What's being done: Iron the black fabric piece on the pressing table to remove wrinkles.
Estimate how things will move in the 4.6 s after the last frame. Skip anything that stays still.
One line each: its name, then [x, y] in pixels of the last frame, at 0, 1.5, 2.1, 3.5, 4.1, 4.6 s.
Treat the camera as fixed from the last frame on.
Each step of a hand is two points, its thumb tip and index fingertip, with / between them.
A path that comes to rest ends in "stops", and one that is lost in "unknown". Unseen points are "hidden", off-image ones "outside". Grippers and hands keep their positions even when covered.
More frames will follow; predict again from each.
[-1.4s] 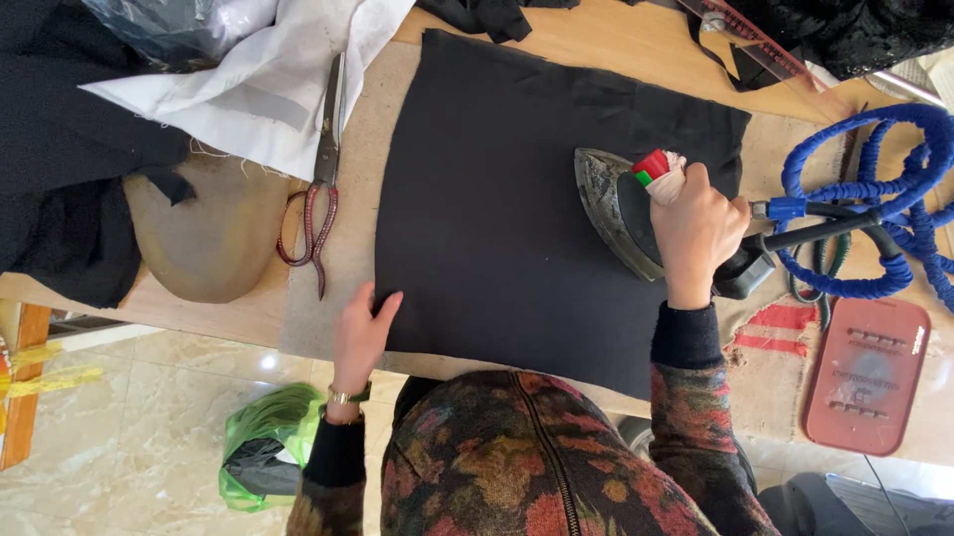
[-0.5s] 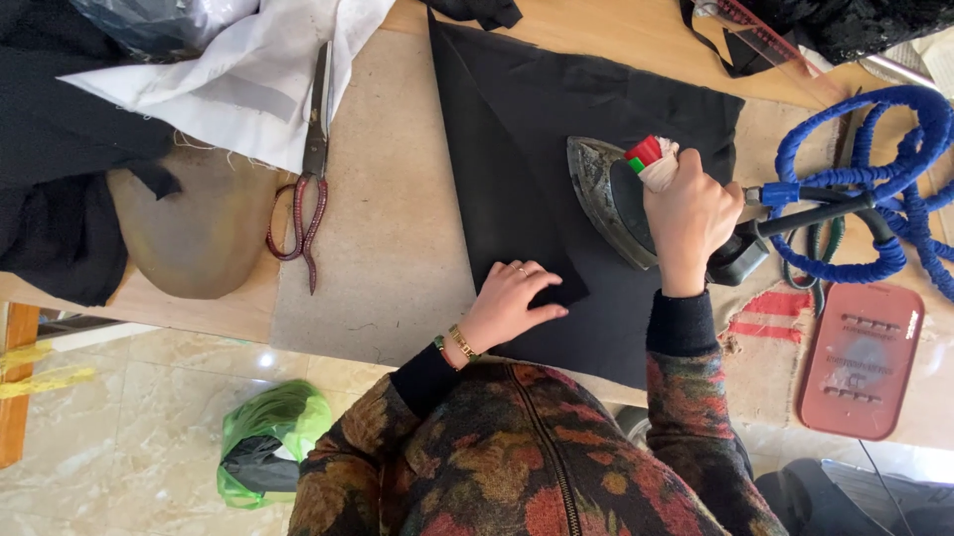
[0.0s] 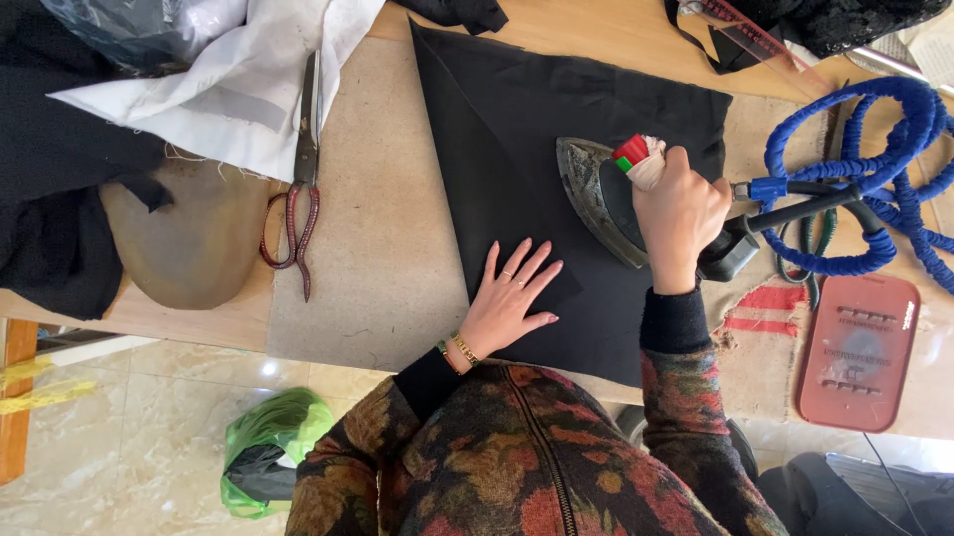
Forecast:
left hand: [555, 318]/[563, 263] [352, 298]/[333, 288] [526, 274]/[520, 230] [560, 334]/[569, 311] [524, 270]/[514, 226] [539, 295]/[549, 256]

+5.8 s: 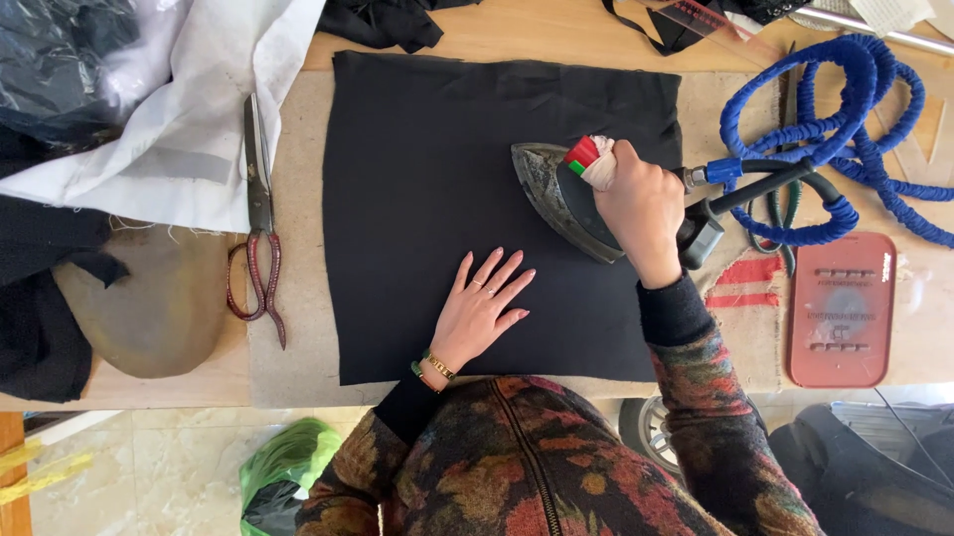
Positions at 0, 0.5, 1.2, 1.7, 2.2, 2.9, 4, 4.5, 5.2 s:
steam iron with blue hose: [595, 203] [594, 203] [594, 212] [621, 295] [631, 243] [637, 148] stops
left hand: [527, 311]/[536, 271] [527, 308]/[534, 267] [518, 295]/[499, 242] [516, 293]/[492, 240] [517, 291]/[493, 239] [516, 289]/[492, 238] [518, 288]/[494, 237] [517, 289]/[495, 237] [565, 357]/[582, 310]
right hand: [603, 189]/[615, 160] [605, 187]/[613, 164] [599, 191]/[611, 183] [634, 291]/[638, 277] [647, 230]/[651, 217] [661, 108]/[670, 112] [650, 109]/[672, 115] stops

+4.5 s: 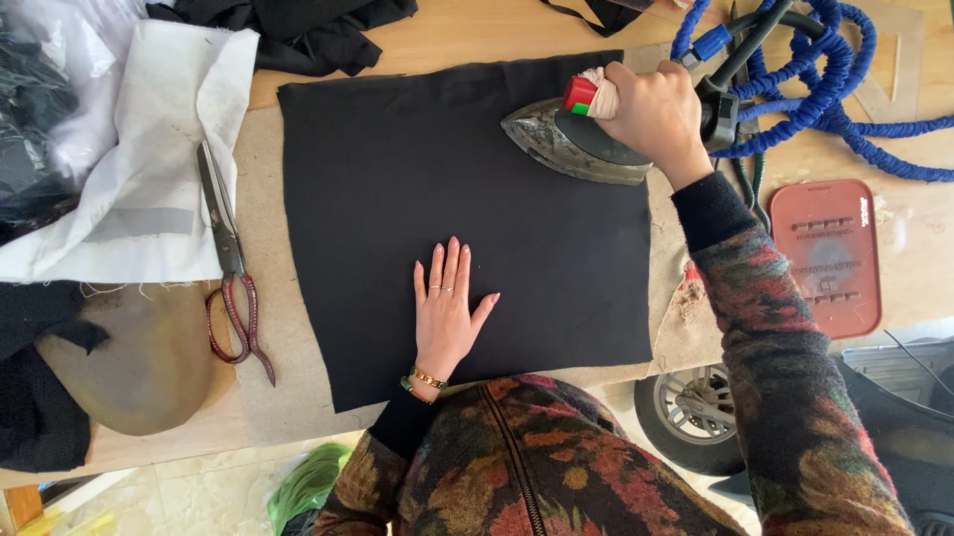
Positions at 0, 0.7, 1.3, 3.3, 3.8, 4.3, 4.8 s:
left hand: [496, 293]/[466, 246] [555, 353]/[564, 304] [601, 365]/[612, 349] [549, 301]/[554, 284] [535, 295]/[535, 311] [605, 341]/[608, 319] [563, 319]/[566, 278]
right hand: [596, 95]/[624, 99] [597, 92]/[622, 93] [592, 94]/[609, 79] [593, 96]/[611, 78] unknown

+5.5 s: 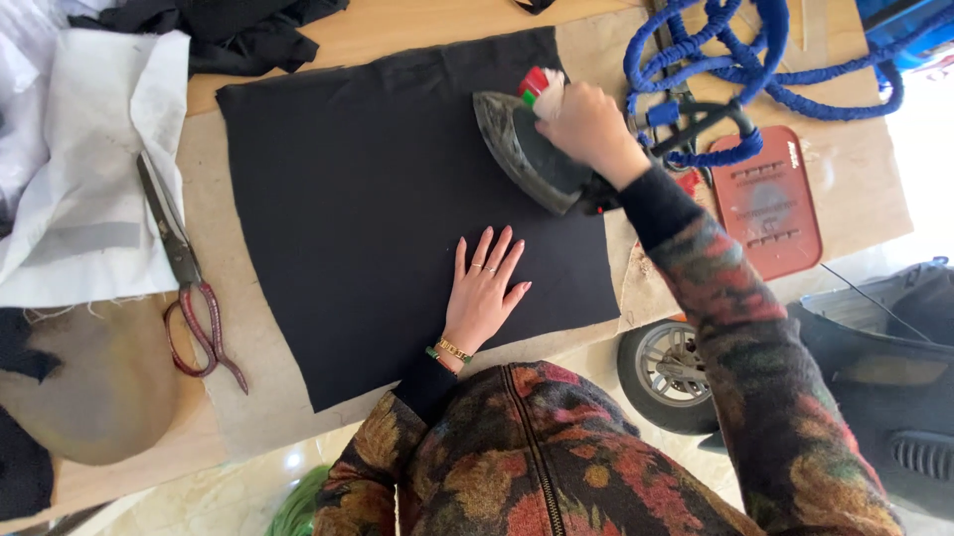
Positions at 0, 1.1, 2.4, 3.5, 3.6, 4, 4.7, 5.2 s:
steam iron with blue hose: [544, 153] [601, 193] [600, 175] stops
left hand: [530, 283]/[522, 240] [524, 276]/[514, 240] [567, 343]/[586, 297] stops
right hand: [538, 127]/[570, 107] [593, 147]/[629, 160] [607, 115]/[630, 133] [606, 116]/[631, 131] [603, 114]/[628, 130] [605, 114]/[630, 127] [605, 114]/[629, 131] [599, 115]/[624, 134]

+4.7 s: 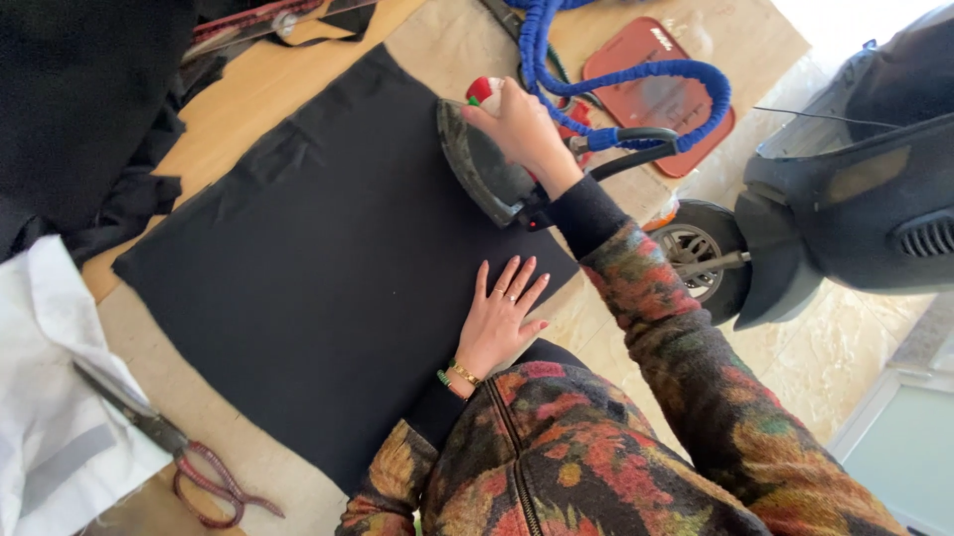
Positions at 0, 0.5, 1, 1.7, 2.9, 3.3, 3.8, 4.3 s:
steam iron with blue hose: [489, 159] [489, 159] [490, 159] [494, 159] [471, 172] [453, 152] stops
left hand: [547, 321]/[549, 273] [547, 323]/[548, 274] [548, 321]/[548, 273] [548, 322]/[548, 274] [542, 305]/[534, 260] stops
right hand: [462, 107]/[495, 108] [460, 108]/[494, 111] [460, 105]/[494, 111] [459, 106]/[496, 113] [434, 150]/[461, 113] [416, 131]/[435, 93] [420, 136]/[434, 105] [439, 144]/[442, 120]

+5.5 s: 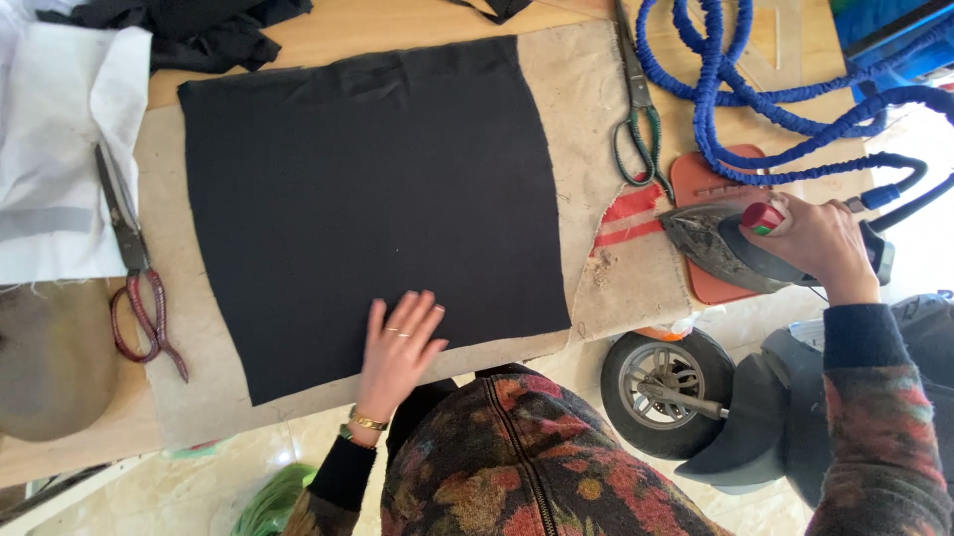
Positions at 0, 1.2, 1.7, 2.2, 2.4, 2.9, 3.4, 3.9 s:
black fabric piece: [376, 208] [387, 211] [399, 254] [393, 260] stops
steam iron with blue hose: [753, 247] [738, 249] [738, 249] [738, 249] [740, 249] [686, 255] [528, 182] [523, 146]
left hand: [443, 340]/[439, 308] [224, 352]/[178, 328] [260, 397]/[228, 374] [338, 361]/[304, 340] [455, 360]/[446, 314] [479, 357]/[482, 310] stops
right hand: [747, 231]/[776, 219] [569, 275]/[572, 274] [564, 332]/[561, 320] [730, 258]/[779, 229] [770, 237]/[806, 203] [700, 236]/[723, 226] [515, 157]/[563, 133] [511, 116]/[561, 96]

